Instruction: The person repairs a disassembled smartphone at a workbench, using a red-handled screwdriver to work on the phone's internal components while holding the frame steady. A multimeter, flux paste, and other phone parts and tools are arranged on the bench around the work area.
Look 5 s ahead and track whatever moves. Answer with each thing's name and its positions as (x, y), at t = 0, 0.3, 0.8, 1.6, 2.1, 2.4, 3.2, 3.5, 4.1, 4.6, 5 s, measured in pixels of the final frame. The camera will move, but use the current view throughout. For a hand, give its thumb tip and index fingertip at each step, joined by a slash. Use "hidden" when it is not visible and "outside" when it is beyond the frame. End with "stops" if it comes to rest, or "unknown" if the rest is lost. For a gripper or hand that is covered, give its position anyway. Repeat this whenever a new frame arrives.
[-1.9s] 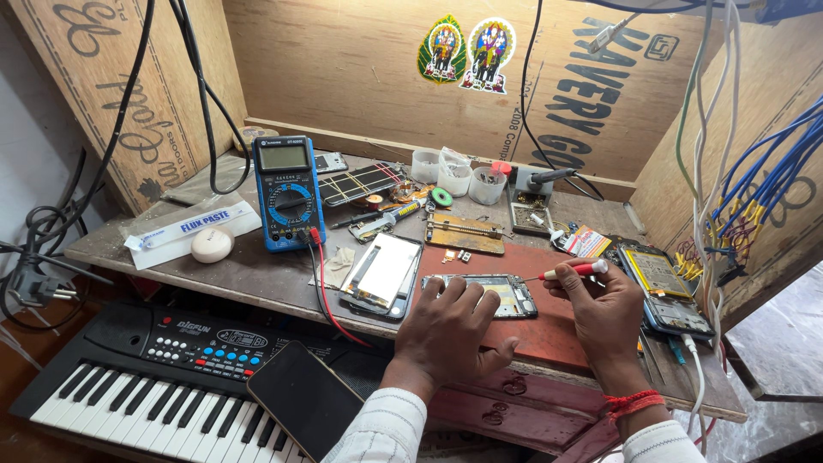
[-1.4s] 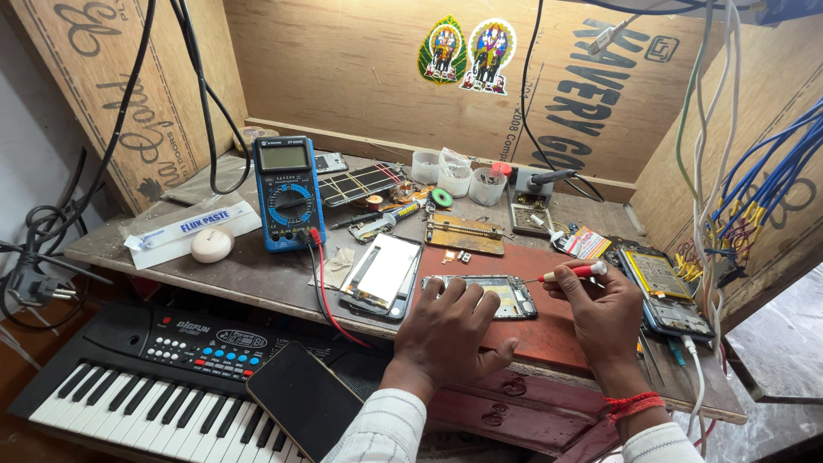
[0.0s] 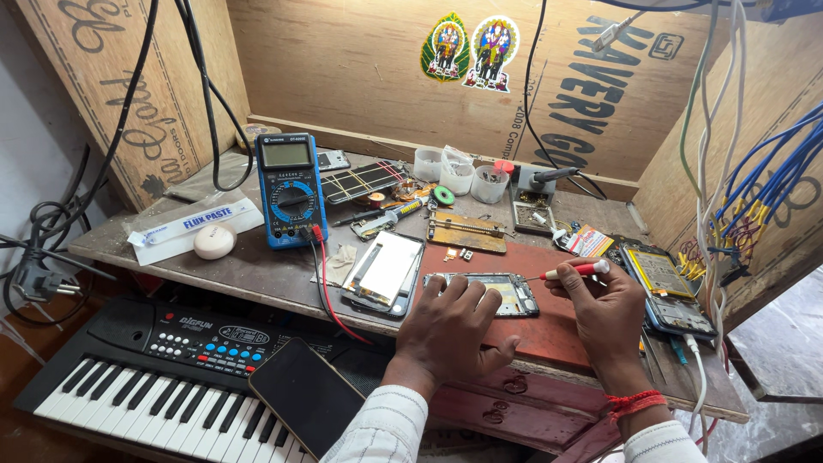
red-handled screwdriver: (572, 271) (573, 271) (574, 272) (572, 266) (564, 253) (572, 257) (550, 245) (550, 247) (541, 247) stops
right hand: (565, 265)/(562, 268) (565, 265)/(562, 268) (567, 266)/(564, 267) (564, 256)/(564, 262) (555, 243)/(555, 250) (565, 246)/(568, 252) (550, 242)/(566, 215) (536, 253)/(565, 217) (532, 255)/(552, 220) (531, 256)/(552, 222) (528, 261)/(547, 219)

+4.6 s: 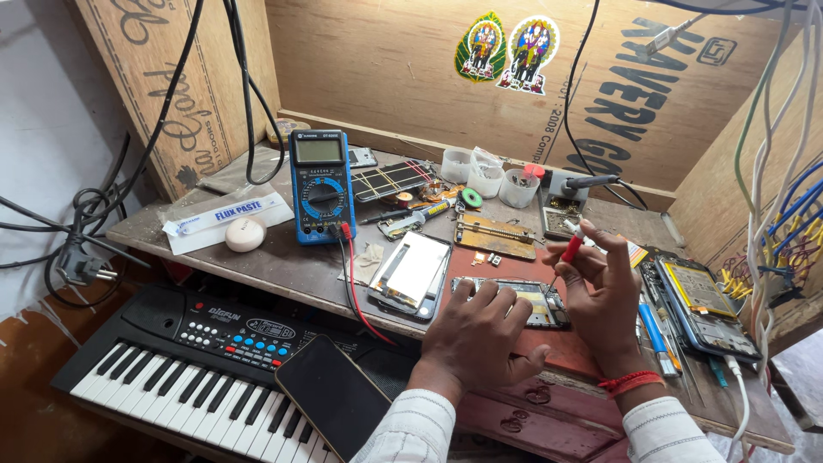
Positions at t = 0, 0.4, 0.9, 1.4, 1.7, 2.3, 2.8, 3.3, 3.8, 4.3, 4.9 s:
red-handled screwdriver: (568, 253) (566, 251) (568, 251) (572, 252) (585, 255) (591, 254) (580, 265) (530, 261) (526, 262) (525, 256) (522, 268)
left hand: (544, 350)/(515, 314) (543, 350)/(514, 315) (544, 349)/(515, 317) (547, 350)/(516, 317) (549, 351)/(517, 318) (544, 350)/(518, 304) (524, 333)/(493, 313) (526, 332)/(492, 318) (527, 331)/(492, 319) (527, 333)/(494, 319) (525, 332)/(496, 312)
right hand: (556, 263)/(581, 229) (553, 268)/(576, 226) (554, 272)/(579, 230) (557, 267)/(582, 231) (566, 261)/(606, 229) (574, 253)/(620, 228) (550, 258)/(553, 254) (519, 269)/(530, 266) (516, 272)/(524, 269) (522, 269)/(525, 268) (511, 276)/(521, 271)

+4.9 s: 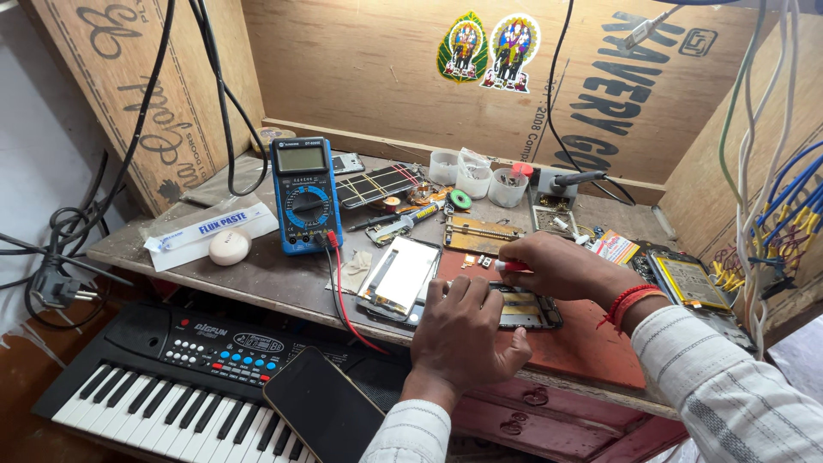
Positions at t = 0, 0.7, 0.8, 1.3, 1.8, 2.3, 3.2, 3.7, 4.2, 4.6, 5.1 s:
red-handled screwdriver: (516, 268) (518, 270) (518, 272) (531, 262) (527, 270) (527, 267) (528, 265) (560, 269) (570, 256) (591, 270) (557, 263)
disassembled smartphone frame: (508, 306) (509, 307) (510, 308) (513, 312) (511, 317) (514, 317) (514, 318) (517, 318) (520, 308) (523, 283) (490, 246)
left hand: (520, 333)/(491, 314) (525, 337)/(495, 278) (525, 336)/(497, 285) (526, 338)/(499, 289) (524, 339)/(497, 288) (524, 341)/(500, 289) (524, 340)/(499, 290) (524, 340)/(499, 300) (527, 345)/(500, 292) (510, 309)/(496, 283) (473, 281)/(472, 261)
right hand: (505, 276)/(515, 271) (510, 278)/(499, 261) (508, 279)/(501, 267) (521, 277)/(526, 266) (512, 283)/(521, 278) (515, 287)/(523, 285) (515, 282)/(518, 281) (548, 288)/(551, 294) (552, 271)/(546, 275) (568, 236)/(558, 255) (523, 246)/(524, 238)

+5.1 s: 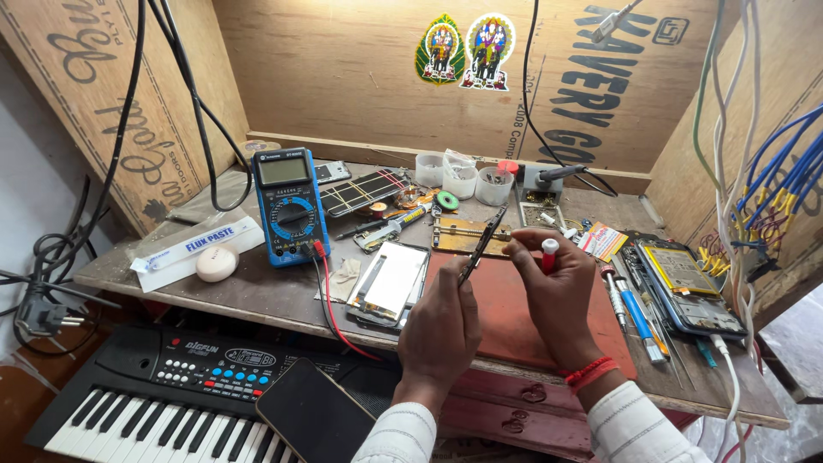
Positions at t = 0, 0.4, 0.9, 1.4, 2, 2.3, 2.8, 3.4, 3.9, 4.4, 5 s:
red-handled screwdriver: (549, 258) (530, 262) (527, 244) (515, 244) (539, 249) (547, 247) (564, 262) (548, 252) (596, 246) (539, 266) (534, 284)
disassembled smartphone frame: (481, 246) (478, 243) (479, 242) (479, 245) (478, 247) (480, 260) (503, 280) (521, 297) (513, 302) stops
left hand: (466, 282)/(463, 261) (463, 282)/(458, 265) (463, 284)/(459, 271) (464, 285)/(460, 269) (463, 285)/(459, 271) (467, 284)/(455, 279) (476, 285)/(460, 286) (480, 288)/(461, 260) (474, 293)/(462, 248) (473, 294)/(460, 247) (472, 294)/(457, 258)
right hand: (514, 243)/(515, 236) (506, 233)/(515, 229) (496, 222)/(505, 212) (492, 224)/(507, 219) (513, 223)/(513, 202) (505, 238)/(500, 229) (523, 254)/(515, 240) (518, 260)/(511, 254) (638, 209)/(586, 220) (523, 257)/(516, 249) (520, 281)/(518, 275)

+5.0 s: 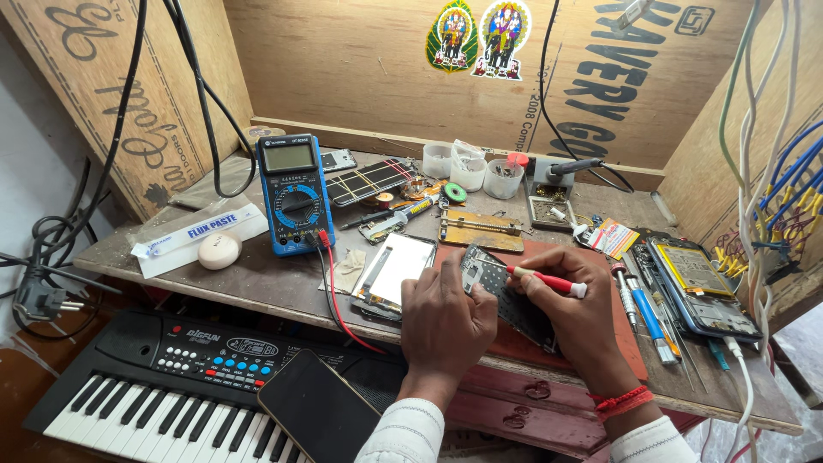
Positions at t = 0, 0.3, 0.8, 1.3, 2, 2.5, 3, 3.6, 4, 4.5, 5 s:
red-handled screwdriver: (540, 279) (541, 280) (538, 277) (539, 278) (546, 264) (507, 231) (497, 241) (497, 237) (497, 236) (499, 231) (501, 230)
right hand: (525, 276)/(524, 270) (524, 276)/(523, 273) (523, 275)/(521, 270) (523, 276)/(519, 272) (550, 260)/(518, 242) (489, 258)/(485, 242) (501, 261)/(482, 246) (498, 273)/(478, 239) (491, 268)/(486, 248) stops

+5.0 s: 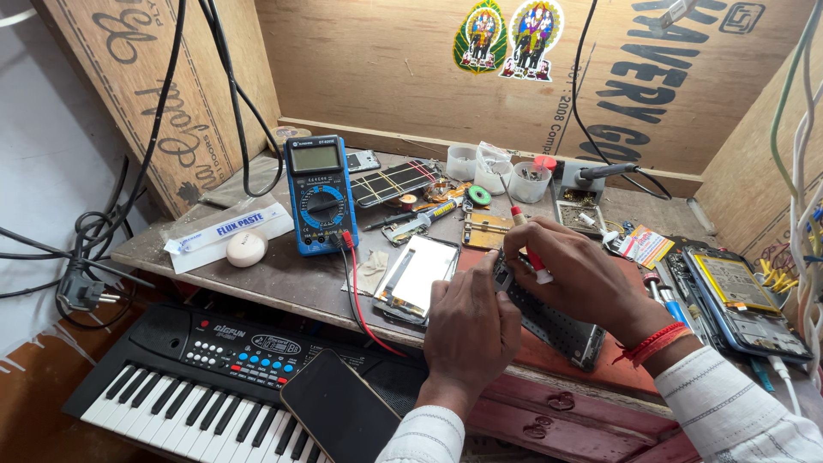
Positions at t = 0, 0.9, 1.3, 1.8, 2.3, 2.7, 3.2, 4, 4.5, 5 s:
red-handled screwdriver: (526, 234) (560, 235) (597, 222) (613, 252) (610, 253) (619, 262) (627, 271) stops
disassembled smartphone frame: (548, 314) (545, 307) (548, 305) (545, 303) (568, 282) (587, 277) (552, 293) (534, 305) stops
left hand: (502, 295)/(494, 249) (500, 295)/(492, 246) (500, 296)/(493, 247) (504, 294)/(494, 247) (546, 312)/(489, 247) (566, 341)/(503, 256) (529, 335)/(503, 266) (521, 320)/(499, 255) (521, 319)/(499, 259) (522, 317)/(501, 262)
right hand: (515, 269)/(512, 246) (527, 261)/(538, 238) (549, 247)/(572, 224) (544, 312)/(582, 248) (545, 307)/(581, 231) (582, 302)/(580, 237) (604, 283)/(611, 251) (596, 276)/(609, 259) (600, 280)/(608, 264) (604, 284)/(605, 266)

